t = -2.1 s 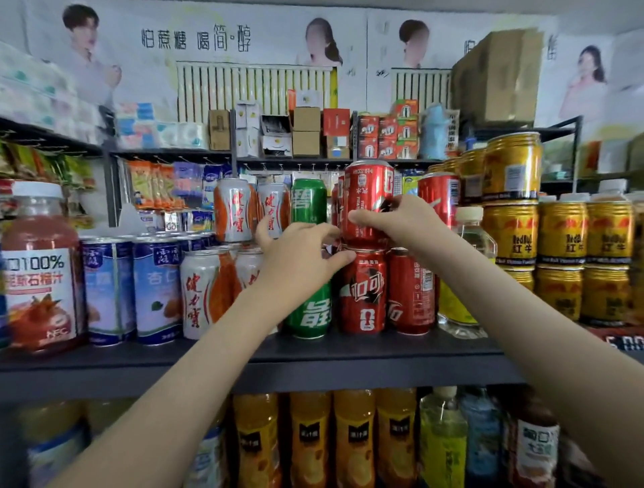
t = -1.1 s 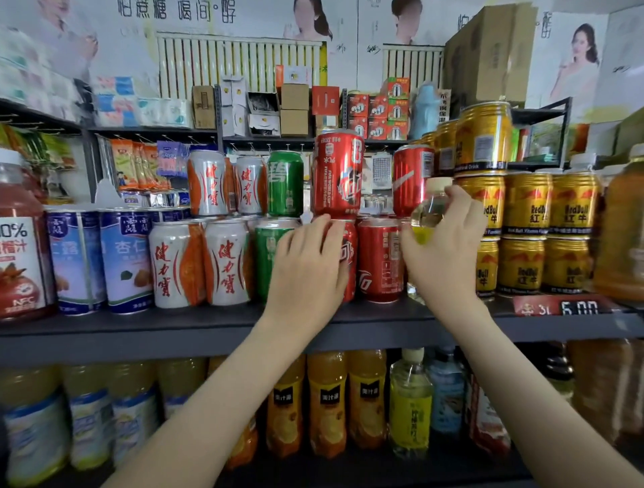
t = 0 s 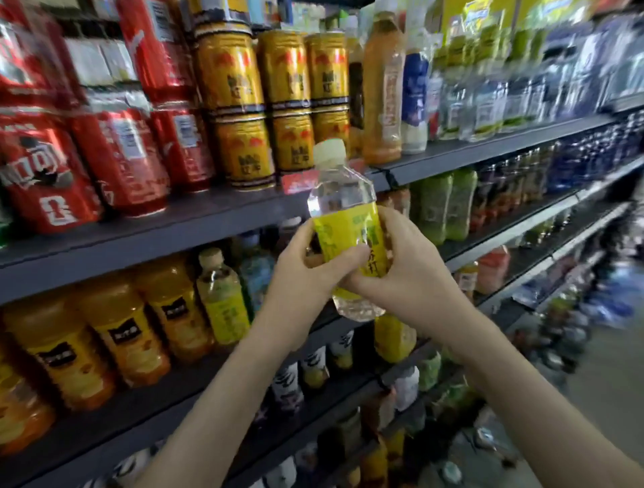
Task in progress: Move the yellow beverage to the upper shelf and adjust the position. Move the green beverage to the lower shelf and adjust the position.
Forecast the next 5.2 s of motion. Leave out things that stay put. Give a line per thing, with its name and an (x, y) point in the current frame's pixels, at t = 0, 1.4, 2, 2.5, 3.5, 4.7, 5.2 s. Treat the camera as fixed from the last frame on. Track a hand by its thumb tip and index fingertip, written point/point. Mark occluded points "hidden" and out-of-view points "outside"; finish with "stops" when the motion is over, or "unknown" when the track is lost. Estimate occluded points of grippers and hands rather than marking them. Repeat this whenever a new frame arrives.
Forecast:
yellow-label lemon soda bottle: (347, 231) outside outside outside (642, 69) hidden hidden
pale green drink bottle: hidden (557, 53) (557, 53) (557, 53) (557, 53) (557, 53) (526, 62)
left hand: (366, 247)/(355, 219) outside outside outside outside outside (629, 120)/(620, 108)
right hand: (332, 267)/(348, 219) outside outside outside (642, 80)/(635, 77) outside (622, 84)/(623, 70)

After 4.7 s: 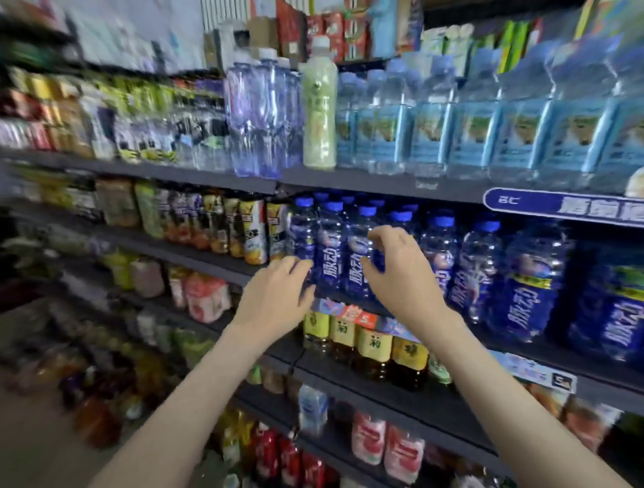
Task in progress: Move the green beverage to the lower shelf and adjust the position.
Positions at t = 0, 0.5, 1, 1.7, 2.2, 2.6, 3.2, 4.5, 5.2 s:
pale green drink bottle: (320, 106) (305, 100) (273, 107) (62, 228) outside outside (10, 201) (7, 209) (29, 191)
left hand: (314, 282)/(311, 257) (211, 187)/(211, 170) (204, 177)/(213, 163) (111, 240)/(114, 233) (16, 233)/(29, 224) (21, 228)/(29, 222) (28, 223)/(44, 210) (23, 219)/(36, 213) (55, 191)/(56, 178)
right hand: (364, 255)/(369, 233) (293, 145)/(330, 124) (250, 140)/(272, 134) (91, 254)/(107, 241) (17, 248)/(23, 236) (24, 229)/(44, 226) (34, 216)/(45, 215) (25, 224)/(34, 220) (40, 201)/(50, 199)

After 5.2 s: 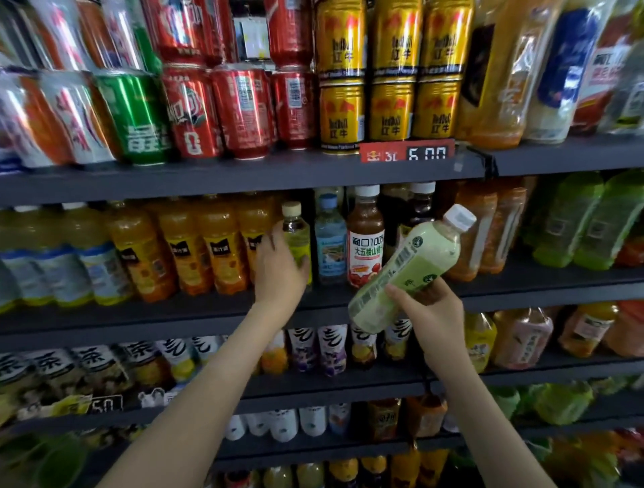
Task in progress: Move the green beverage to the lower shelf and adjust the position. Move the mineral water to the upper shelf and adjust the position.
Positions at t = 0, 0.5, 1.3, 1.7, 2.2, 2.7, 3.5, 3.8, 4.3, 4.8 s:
pale green drink bottle: (410, 270) (401, 260) (454, 257) (439, 254) (417, 254) (381, 254) (331, 235) (331, 235) (331, 235) hidden
blue-capped mineral water bottle: (330, 241) (330, 241) (330, 241) (330, 241) (336, 242) (310, 262) (255, 278) (292, 290) (490, 312) outside
left hand: (305, 252)/(277, 220) (329, 244)/(317, 207) (386, 234)/(348, 213) (381, 224)/(343, 204) (351, 233)/(326, 213) (330, 259)/(291, 228) (265, 265)/(230, 230) (305, 271)/(280, 240) (510, 302)/(487, 256) outside
right hand: (390, 287)/(402, 271) (384, 277)/(395, 260) (433, 275)/(445, 257) (422, 273)/(432, 254) (401, 275)/(412, 257) (365, 273)/(379, 258) (322, 265)/(350, 231) (302, 292)/(311, 264) (482, 328)/(493, 290) outside

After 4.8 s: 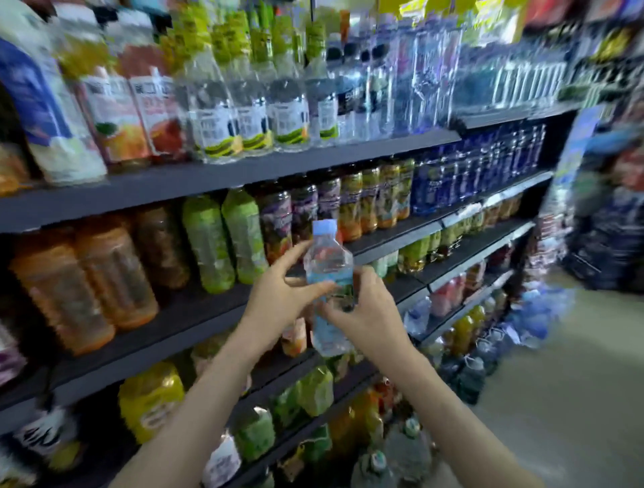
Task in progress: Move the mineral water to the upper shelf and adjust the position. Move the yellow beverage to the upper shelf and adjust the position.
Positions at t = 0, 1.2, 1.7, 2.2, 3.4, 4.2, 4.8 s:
blue-capped mineral water bottle: (329, 289) (507, 85) (482, 86) (472, 81) hidden hidden hidden
left hand: (337, 285)/(319, 239) (475, 112)/(475, 92) (442, 114)/(447, 83) (451, 106)/(450, 76) (406, 317)/(384, 313) outside outside
right hand: (313, 300)/(337, 275) (511, 89)/(513, 84) (494, 77)/(502, 64) (467, 103)/(490, 69) (415, 293)/(403, 285) (28, 446)/(19, 413) outside

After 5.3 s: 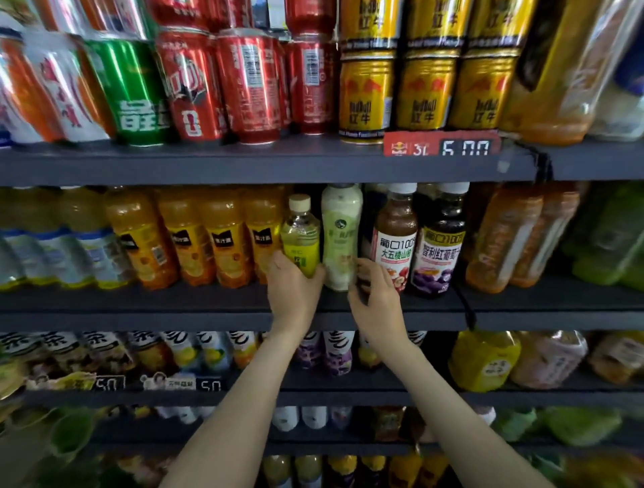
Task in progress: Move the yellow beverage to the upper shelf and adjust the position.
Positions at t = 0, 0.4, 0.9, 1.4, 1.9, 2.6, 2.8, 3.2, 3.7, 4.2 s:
yellow-label lemon soda bottle: (301, 244) (337, 276) outside outside outside outside outside outside outside outside
left hand: (322, 267)/(287, 255) (350, 312)/(319, 290) outside outside outside outside outside outside outside outside
right hand: (350, 286)/(354, 260) (327, 306)/(337, 276) outside outside outside outside outside outside outside outside

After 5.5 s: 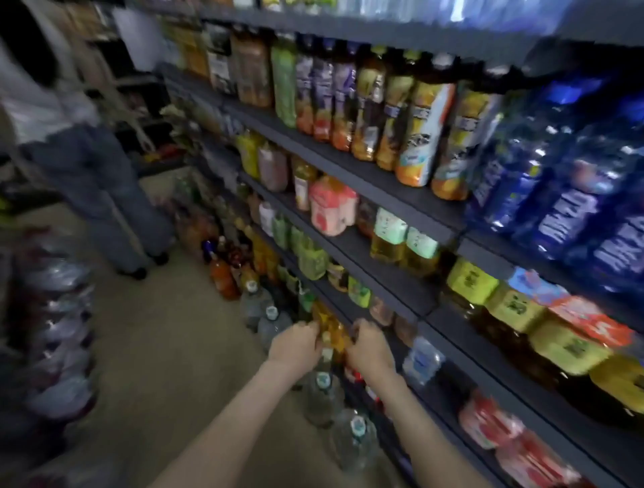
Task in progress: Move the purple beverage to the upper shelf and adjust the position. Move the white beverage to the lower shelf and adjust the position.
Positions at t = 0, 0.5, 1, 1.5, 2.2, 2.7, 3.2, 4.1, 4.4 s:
purple grape juice bottle: (222, 60) (222, 60) (222, 60) (226, 60) (210, 61) (200, 12) outside outside outside
left hand: (320, 335)/(316, 330) (213, 224)/(215, 224) (202, 135)/(202, 136) (204, 87)/(207, 79) (210, 93)/(206, 52) (185, 31)/(193, 3) outside outside outside
right hand: (346, 337)/(351, 331) (237, 215)/(243, 211) (220, 129)/(231, 123) (217, 77)/(241, 71) (205, 82)/(223, 76) (196, 45)/(204, 30) outside outside outside

